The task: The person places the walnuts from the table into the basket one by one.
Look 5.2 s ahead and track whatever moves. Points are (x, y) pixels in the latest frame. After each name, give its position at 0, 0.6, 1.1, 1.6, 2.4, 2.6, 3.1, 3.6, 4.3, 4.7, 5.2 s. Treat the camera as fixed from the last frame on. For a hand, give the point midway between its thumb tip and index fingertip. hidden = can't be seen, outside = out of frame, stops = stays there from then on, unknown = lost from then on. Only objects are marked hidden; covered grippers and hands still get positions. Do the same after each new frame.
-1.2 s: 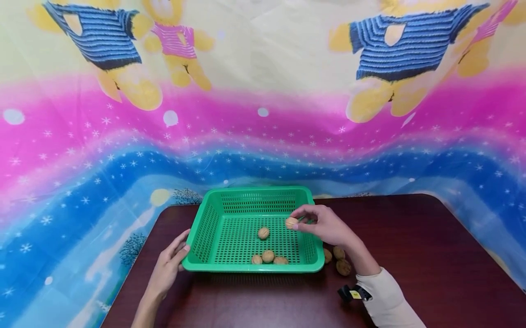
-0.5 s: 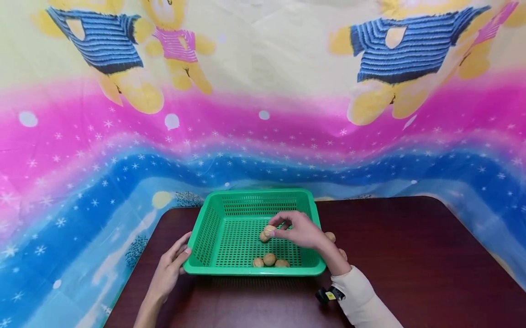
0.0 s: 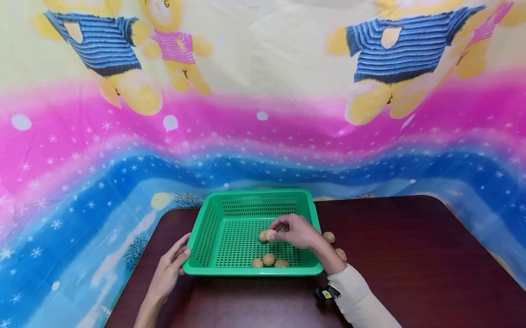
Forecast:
light brown walnut: (329, 238) (329, 238) (329, 238) (329, 238) (329, 238) (329, 238) (329, 238) (328, 239) (333, 233) (331, 216) (306, 215)
right hand: (272, 236) (275, 224) (311, 211) (335, 214) (349, 226) (344, 229) (336, 235) (331, 242) (335, 233) (334, 217) (310, 216)

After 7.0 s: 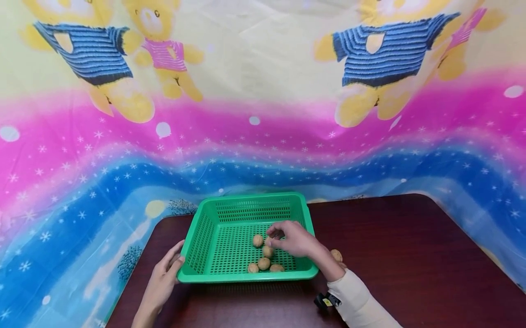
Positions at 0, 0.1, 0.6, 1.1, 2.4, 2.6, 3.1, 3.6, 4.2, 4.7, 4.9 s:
dark brown walnut: (341, 271) (341, 271) (341, 271) (341, 271) (341, 271) (341, 271) (338, 272) (337, 274) (336, 244) (312, 230) (299, 228)
right hand: (269, 241) (269, 240) (282, 226) (309, 221) (345, 259) (344, 266) (343, 275) (342, 275) (340, 243) (316, 229) (303, 228)

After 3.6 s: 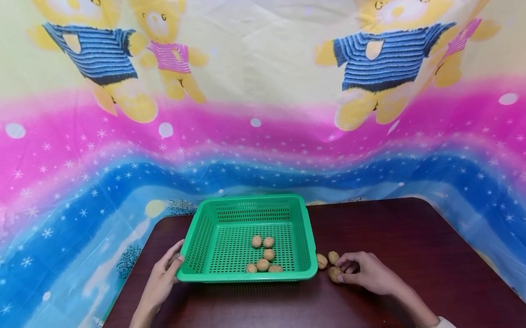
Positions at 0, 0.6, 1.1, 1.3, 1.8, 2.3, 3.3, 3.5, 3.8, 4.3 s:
dark brown walnut: (335, 274) (334, 244) (311, 230) (299, 227) (269, 232) (256, 239) (226, 232) stops
right hand: (340, 276) (339, 244) (315, 230) (302, 229) (272, 233) (260, 240) (262, 238) (267, 236) (281, 230) (312, 224)

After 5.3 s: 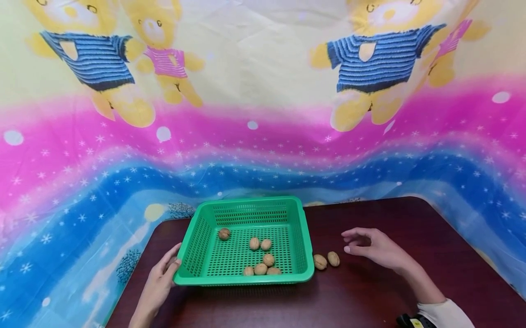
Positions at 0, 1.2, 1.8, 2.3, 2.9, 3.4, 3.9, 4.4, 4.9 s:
light brown walnut: (333, 259) (332, 258) (333, 252) (325, 234) (299, 227) (273, 228) (255, 235) (253, 238) (254, 240)
right hand: (346, 243) (335, 260) (335, 253) (328, 234) (302, 229) (276, 230) (256, 236) (255, 240) (255, 243)

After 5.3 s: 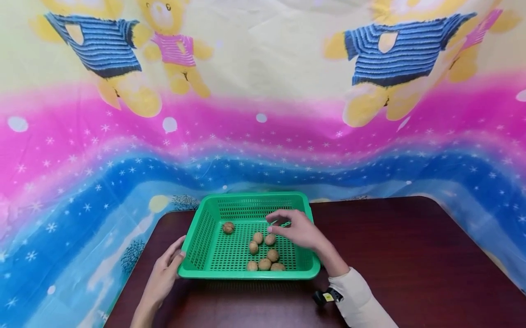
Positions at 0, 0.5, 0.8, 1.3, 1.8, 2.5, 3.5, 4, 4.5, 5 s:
light brown walnut: (325, 260) (325, 260) (325, 260) (325, 260) (325, 260) (325, 260) (327, 253) (332, 234) (314, 226) (289, 222)
right hand: (269, 226) (300, 216) (312, 219) (331, 235) (340, 244) (330, 252) (328, 253) (335, 233) (316, 226) (292, 223)

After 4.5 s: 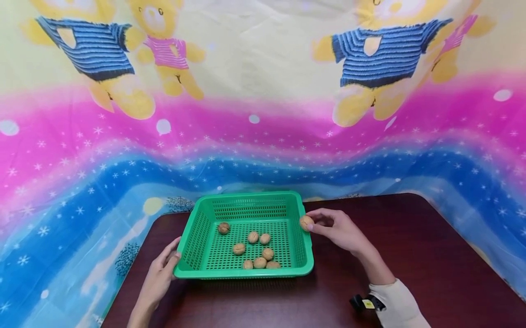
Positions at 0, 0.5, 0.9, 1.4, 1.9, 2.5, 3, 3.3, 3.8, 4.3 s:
light brown walnut: (307, 223) (283, 220) (271, 223) (257, 229) (255, 237) (254, 242) stops
right hand: (309, 223) (286, 221) (272, 223) (258, 230) (255, 240) (258, 233) (273, 226) (283, 221) (317, 219) (347, 226)

